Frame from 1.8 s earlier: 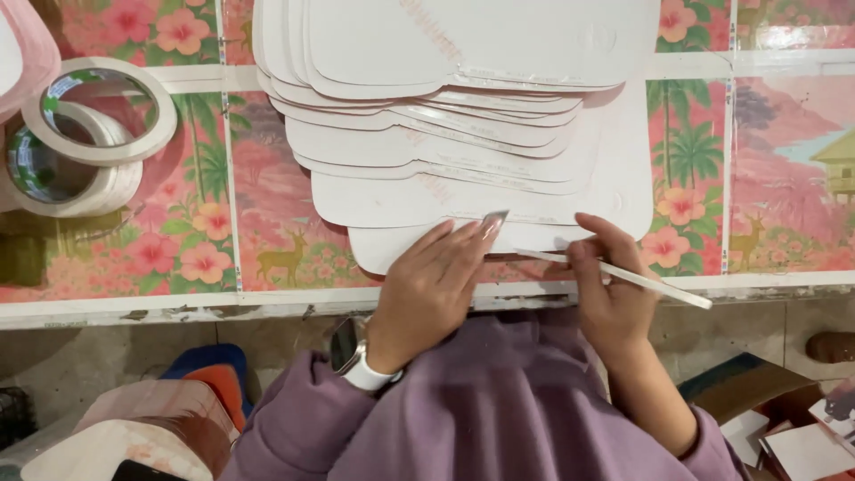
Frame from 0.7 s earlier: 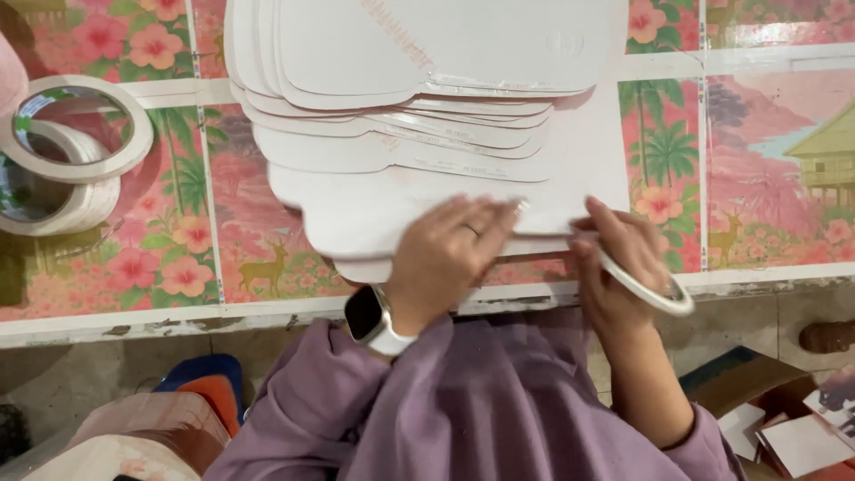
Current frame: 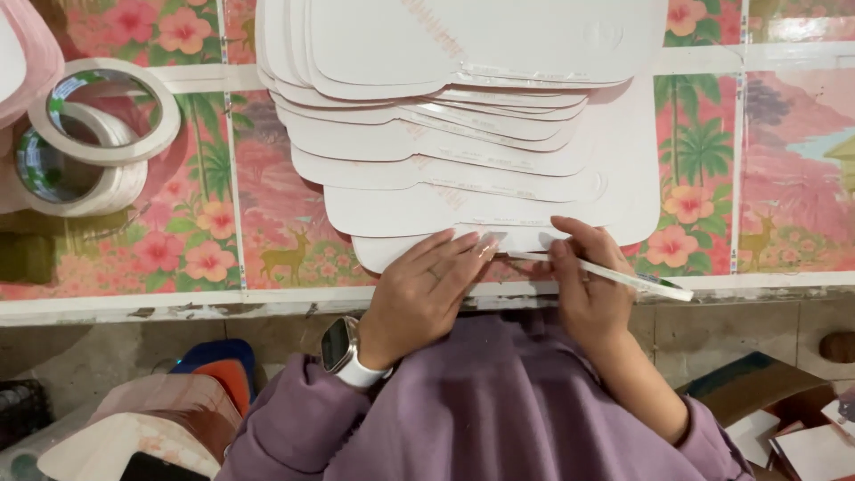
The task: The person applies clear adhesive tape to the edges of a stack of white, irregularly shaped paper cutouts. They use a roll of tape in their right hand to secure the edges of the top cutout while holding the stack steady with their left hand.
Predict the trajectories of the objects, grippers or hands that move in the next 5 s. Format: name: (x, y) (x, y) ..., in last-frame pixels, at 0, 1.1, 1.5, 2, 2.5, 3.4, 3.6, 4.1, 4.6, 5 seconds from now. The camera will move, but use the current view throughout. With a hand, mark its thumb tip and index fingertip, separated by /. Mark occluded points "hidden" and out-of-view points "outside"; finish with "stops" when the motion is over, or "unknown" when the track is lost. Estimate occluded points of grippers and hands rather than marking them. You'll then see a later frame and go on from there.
thin white tape roll: (637, 281) (677, 283) (674, 287) (677, 267) (670, 287) (672, 264) (670, 262) (666, 264) (653, 324) (651, 300)
small metal blade: (496, 240) (622, 230) (534, 201) (490, 196) (453, 116) (479, 216) (555, 202) (534, 180) (568, 225) (502, 108)
left hand: (483, 275)/(497, 247) (592, 273)/(628, 239) (520, 231)/(537, 206) (467, 230)/(486, 201) (467, 193)/(453, 125) (457, 258)/(478, 220) (532, 252)/(557, 209) (507, 201)/(534, 185) (563, 268)/(570, 219) (508, 194)/(506, 107)
right hand: (557, 244)/(558, 220) (616, 227)/(616, 235) (607, 254)/(617, 202) (600, 220)/(617, 191) (608, 229)/(633, 200) (591, 216)/(596, 212) (584, 215)/(591, 215) (600, 214)/(609, 192) (565, 268)/(567, 261) (587, 244)/(586, 237)

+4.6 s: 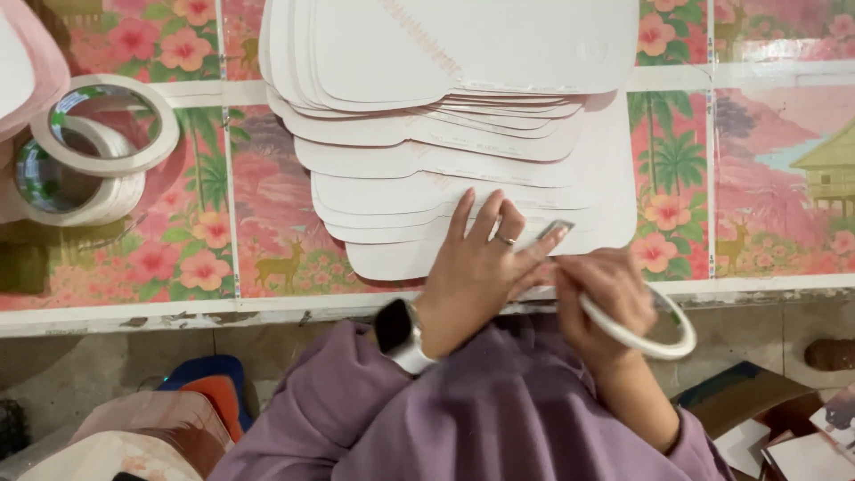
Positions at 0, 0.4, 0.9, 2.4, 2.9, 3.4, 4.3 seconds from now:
thin white tape roll: (640, 322) (638, 299) (582, 263) (616, 284) (663, 287) (651, 283) (669, 296)
small metal blade: (558, 228) (495, 119) (482, 226) (505, 254) (591, 237) (528, 201) (498, 248)
left hand: (554, 270)/(560, 223) (501, 200)/(499, 118) (456, 268)/(481, 233) (478, 289)/(503, 261) (570, 284)/(596, 245) (512, 235)/(532, 207) (469, 283)/(502, 258)
right hand: (556, 270)/(558, 263) (576, 247)/(575, 240) (508, 223)/(506, 204) (545, 250)/(550, 225) (600, 241)/(604, 237) (596, 252)/(602, 205) (602, 242)/(614, 228)

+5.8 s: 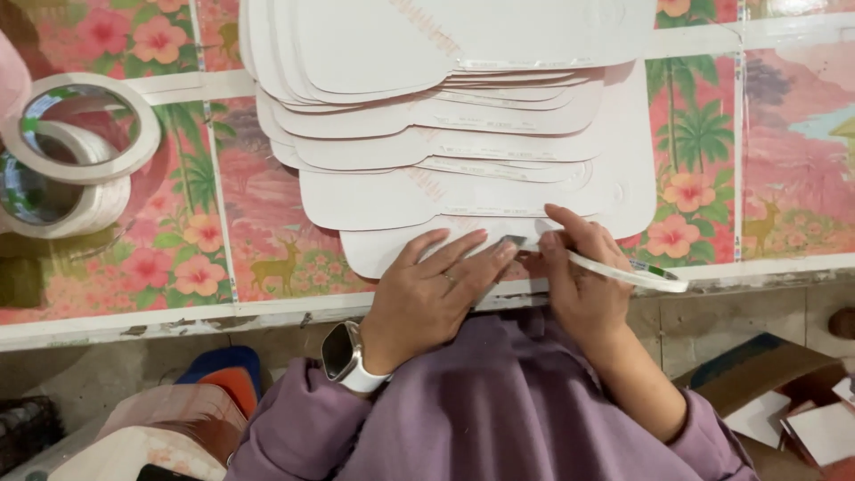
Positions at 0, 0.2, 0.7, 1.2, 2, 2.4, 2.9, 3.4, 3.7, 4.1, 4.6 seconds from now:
thin white tape roll: (628, 271) (694, 277) (723, 297) (644, 323) (693, 279) (730, 282) (636, 311) (624, 273) (691, 283) (714, 283) (651, 311)
small metal blade: (512, 242) (506, 242) (619, 222) (578, 221) (513, 243) (631, 226) (550, 216) (487, 247) (498, 240) (644, 231) (556, 221)
stack of white paper cutouts: (457, 128) (457, 128) (477, 123) (448, 130) (458, 127) (455, 126) (449, 126) (451, 129) (451, 129) (451, 129) (442, 134)
left hand: (487, 281)/(512, 254) (485, 273)/(509, 247) (578, 255)/(617, 231) (560, 274)/(585, 220) (499, 277)/(520, 249) (584, 255)/(634, 227) (560, 271)/(560, 212) (466, 284)/(493, 256) (476, 278)/(501, 249) (602, 267)/(643, 241) (558, 267)/(560, 221)
right hand: (548, 236)/(552, 207) (615, 223)/(628, 208) (654, 222)/(665, 228) (571, 271)/(575, 262) (613, 227)/(633, 209) (647, 223)/(662, 214) (564, 257)/(568, 247) (544, 238)/(544, 220) (602, 229)/(620, 209) (639, 222)/(654, 220) (593, 259)/(594, 249)

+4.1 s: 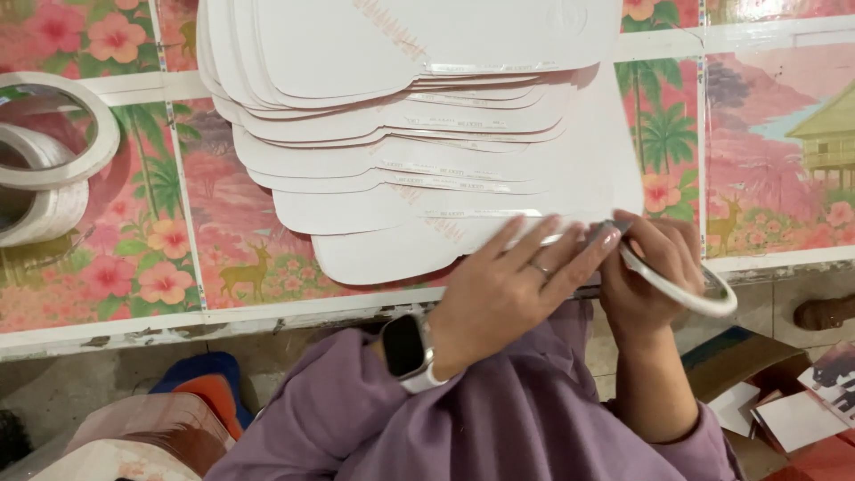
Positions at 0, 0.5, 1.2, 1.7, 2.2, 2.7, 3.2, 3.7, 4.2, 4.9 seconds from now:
thin white tape roll: (679, 278) (620, 307) (634, 286) (658, 278) (661, 255) (667, 321) (639, 331) (620, 337) (611, 338) (644, 327)
small metal blade: (611, 228) (528, 220) (462, 108) (418, 205) (422, 231) (425, 257) (429, 283) (443, 231) (437, 279) (453, 286)
stack of white paper cutouts: (425, 128) (413, 134) (417, 133) (405, 130) (408, 118) (417, 176) (420, 205) (426, 169) (416, 175) (416, 175)
left hand: (572, 265)/(609, 239) (531, 265)/(531, 220) (471, 193)/(457, 112) (361, 240)/(412, 207) (314, 259)/(227, 221) (335, 310)/(266, 255) (407, 307)/(427, 290) (433, 274)/(442, 240) (424, 319)/(435, 293) (429, 313)/(453, 294)
right hand: (608, 219)/(622, 217) (564, 256)/(565, 247) (593, 229)/(592, 210) (616, 224)/(617, 213) (610, 208)/(612, 194) (607, 279)/(610, 273) (591, 272)/(608, 253) (584, 281)/(620, 258) (539, 297)/(537, 264) (570, 261)/(578, 261)

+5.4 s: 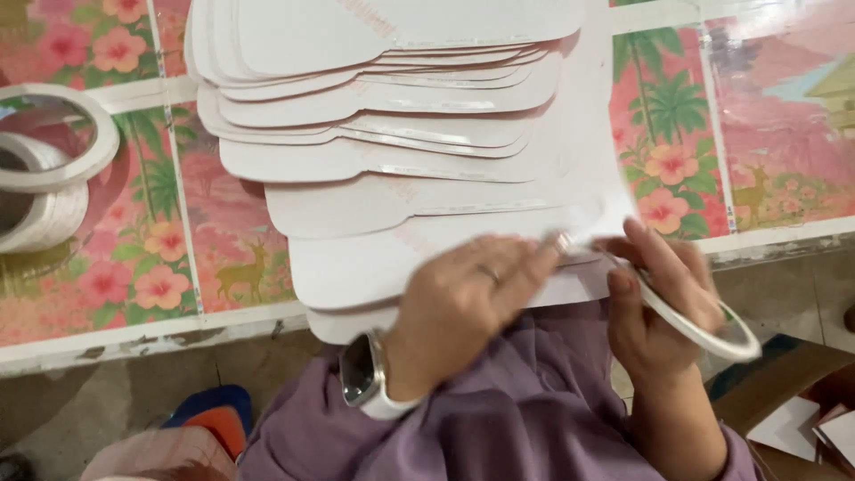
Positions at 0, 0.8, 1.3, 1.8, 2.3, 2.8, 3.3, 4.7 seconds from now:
thin white tape roll: (697, 315) (666, 307) (631, 305) (672, 301) (688, 318) (637, 329) (646, 256) (612, 350)
small metal blade: (558, 240) (511, 225) (426, 254) (442, 262) (539, 240) (527, 238) (433, 231) (482, 220)
stack of white paper cutouts: (422, 152) (417, 156) (411, 169) (411, 169) (425, 159) (421, 166) (406, 148) (426, 167)
left hand: (541, 267)/(560, 237) (516, 288)/(518, 230) (409, 291)/(423, 262) (431, 293)/(443, 266) (521, 264)/(546, 246) (533, 304)/(529, 237) (407, 244)/(429, 233) (468, 230)/(492, 215)
right hand: (619, 267)/(633, 220) (594, 253)/(596, 229) (550, 262)/(546, 241) (580, 243)/(595, 234) (609, 257)/(636, 242) (553, 271)/(552, 259) (544, 233)/(545, 215) (521, 300)/(519, 281)

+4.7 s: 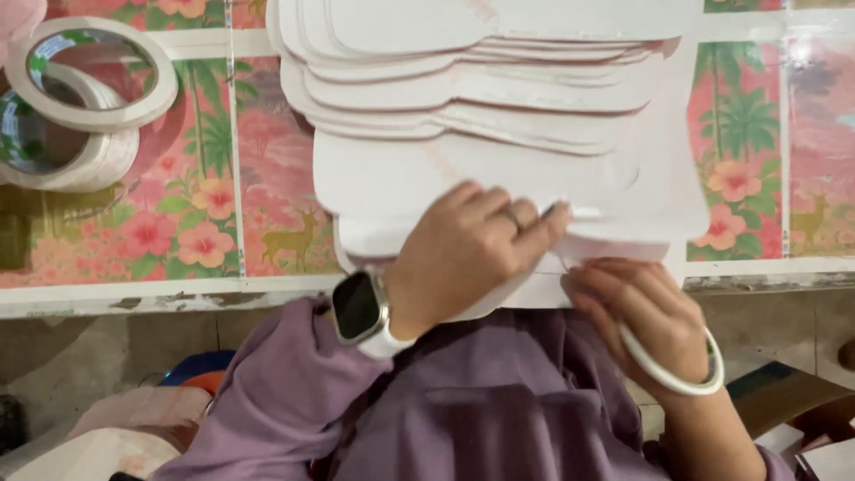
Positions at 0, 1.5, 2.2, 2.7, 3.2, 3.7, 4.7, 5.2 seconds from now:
thin white tape roll: (673, 353) (746, 374) (698, 345) (653, 334) (643, 321) (694, 332) (758, 383) (714, 357)
small metal blade: (554, 210) (645, 254) (575, 237) (494, 247) (515, 248) (564, 248) (542, 249) (521, 295)
left hand: (536, 218)/(567, 205) (606, 279)/(646, 265) (602, 314)/(581, 240) (475, 282)/(496, 257) (485, 288)/(516, 257) (525, 293)/(564, 259) (521, 294)/(541, 257) (493, 317)/(519, 304)
right hand: (578, 295)/(579, 276) (675, 281)/(701, 276) (649, 272)/(656, 244) (583, 268)/(581, 237) (566, 258)/(564, 229) (622, 252)/(627, 255) (668, 324)/(685, 303) (623, 302)/(655, 270)

